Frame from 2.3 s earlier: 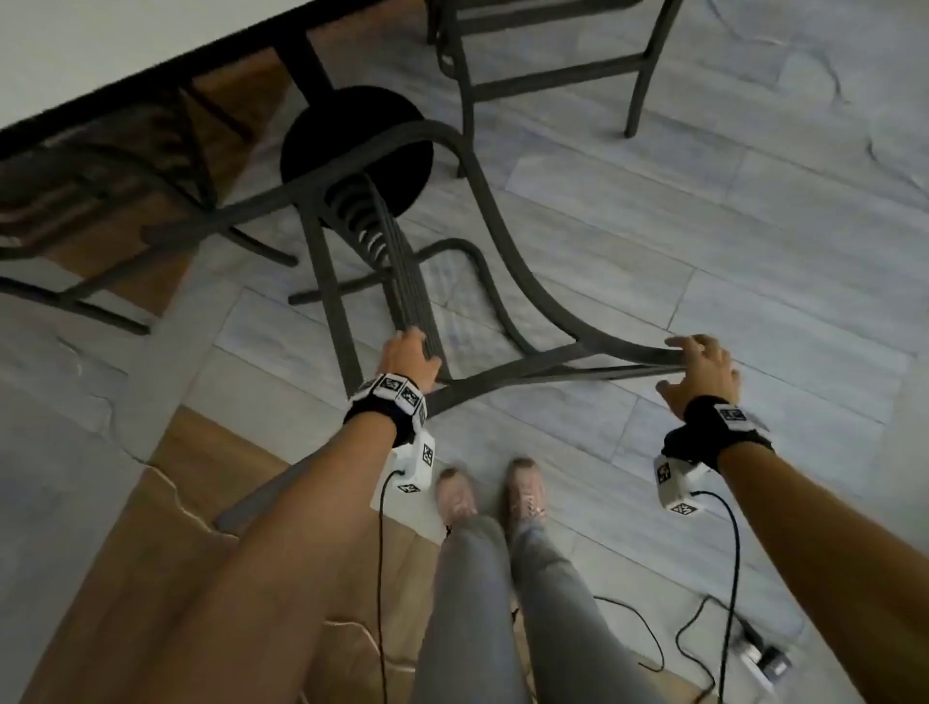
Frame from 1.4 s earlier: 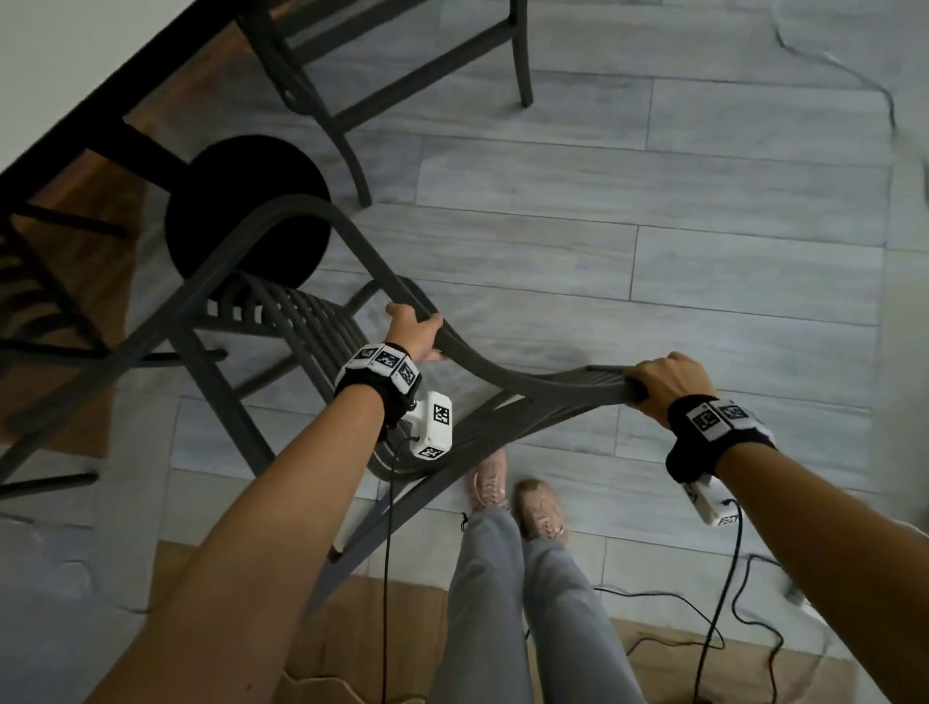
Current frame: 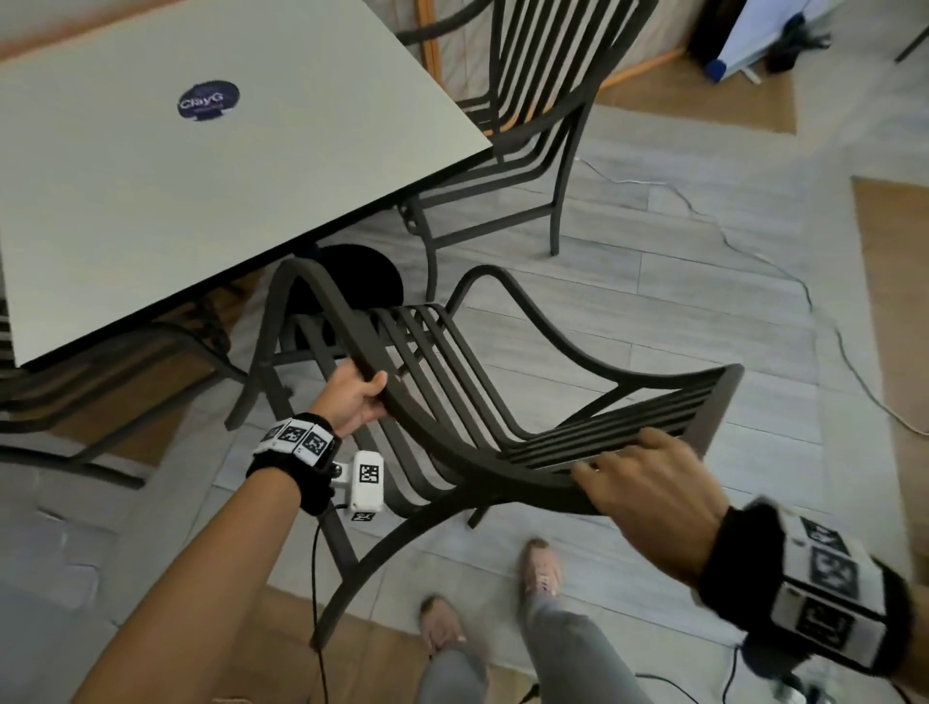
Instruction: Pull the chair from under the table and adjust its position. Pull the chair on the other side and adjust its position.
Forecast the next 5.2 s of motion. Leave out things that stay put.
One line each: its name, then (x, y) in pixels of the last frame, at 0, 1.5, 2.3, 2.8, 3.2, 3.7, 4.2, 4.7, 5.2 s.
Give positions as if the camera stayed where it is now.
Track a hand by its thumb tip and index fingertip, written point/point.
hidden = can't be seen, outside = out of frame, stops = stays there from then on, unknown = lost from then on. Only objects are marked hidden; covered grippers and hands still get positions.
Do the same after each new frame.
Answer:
dark slatted metal armchair: (464, 428) (426, 490) (410, 474) (397, 442) (383, 430) (378, 413) (368, 391) (317, 390) (317, 390)
left hand: (387, 379)/(392, 364) (214, 495)/(233, 475) (222, 490)/(235, 459) (224, 453)/(234, 437) (177, 467)/(191, 434) (267, 539)/(297, 495) (216, 540)/(222, 503) outside outside
right hand: (617, 489)/(615, 503) (602, 529)/(561, 510) (476, 547)/(462, 518) (476, 499)/(444, 477) (455, 466)/(426, 456) (433, 431)/(420, 419) (392, 422)/(394, 417) outside outside

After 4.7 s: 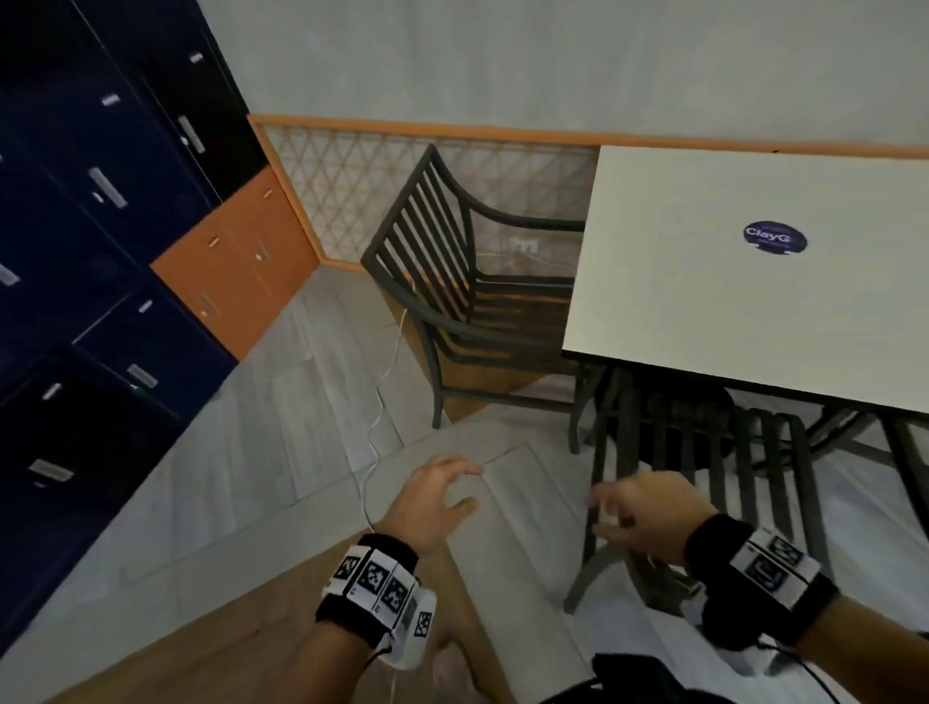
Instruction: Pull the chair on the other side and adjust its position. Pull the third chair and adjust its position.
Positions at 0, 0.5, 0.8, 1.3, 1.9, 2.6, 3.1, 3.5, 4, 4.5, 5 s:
dark slatted metal armchair: (472, 298) (472, 298) (451, 280) (471, 274) (475, 269) (478, 282) stops
left hand: (478, 501)/(486, 474) (369, 297)/(354, 274) (384, 253)/(364, 240) (393, 241)/(387, 229) (402, 248)/(392, 237) (454, 345)/(449, 308) (598, 406)/(602, 365) outside outside outside outside
right hand: (591, 524)/(582, 504) (464, 352)/(459, 333) (484, 332)/(488, 311) (512, 332)/(516, 325) (509, 338)/(510, 318) (541, 384)/(553, 348) (700, 469)/(707, 418) outside outside outside outside

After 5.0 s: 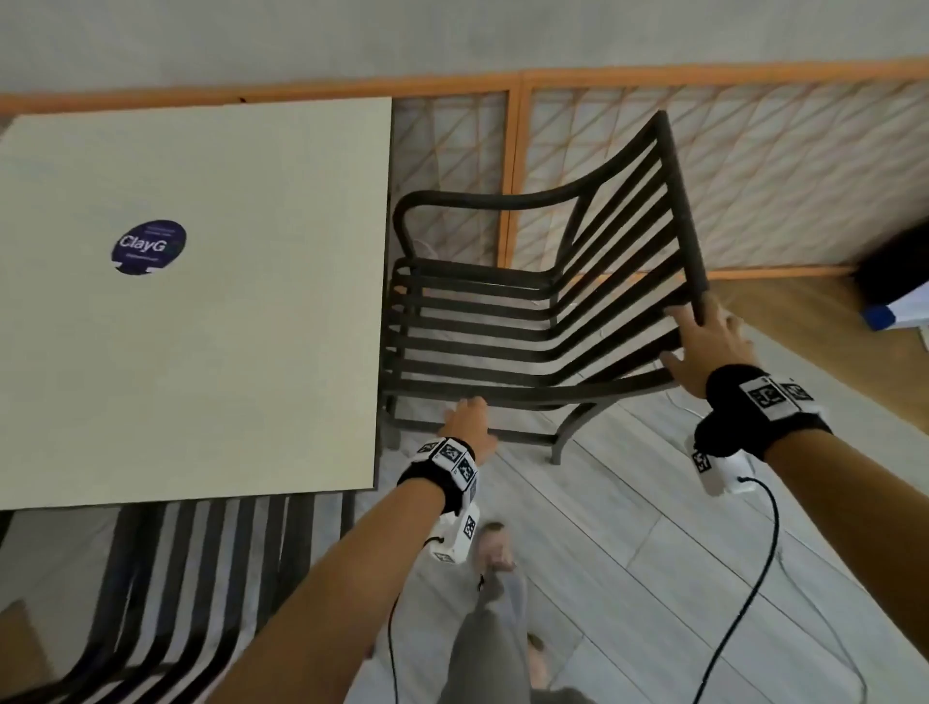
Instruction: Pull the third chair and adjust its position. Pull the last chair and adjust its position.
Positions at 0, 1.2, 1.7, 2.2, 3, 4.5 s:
dark slatted metal armchair: (189, 602) (189, 602) (189, 602) (189, 602) (189, 602) (190, 650)
dark slatted metal armchair: (552, 319) (536, 297) (520, 303) (519, 300) (521, 324) (521, 324)
left hand: (492, 437)/(483, 408) (465, 393)/(462, 379) (437, 411)/(447, 387) (450, 407)/(438, 385) outside outside
right hand: (665, 357)/(669, 317) (659, 288)/(659, 245) (646, 301)/(645, 255) (635, 327)/(648, 272) outside/(398, 693) outside

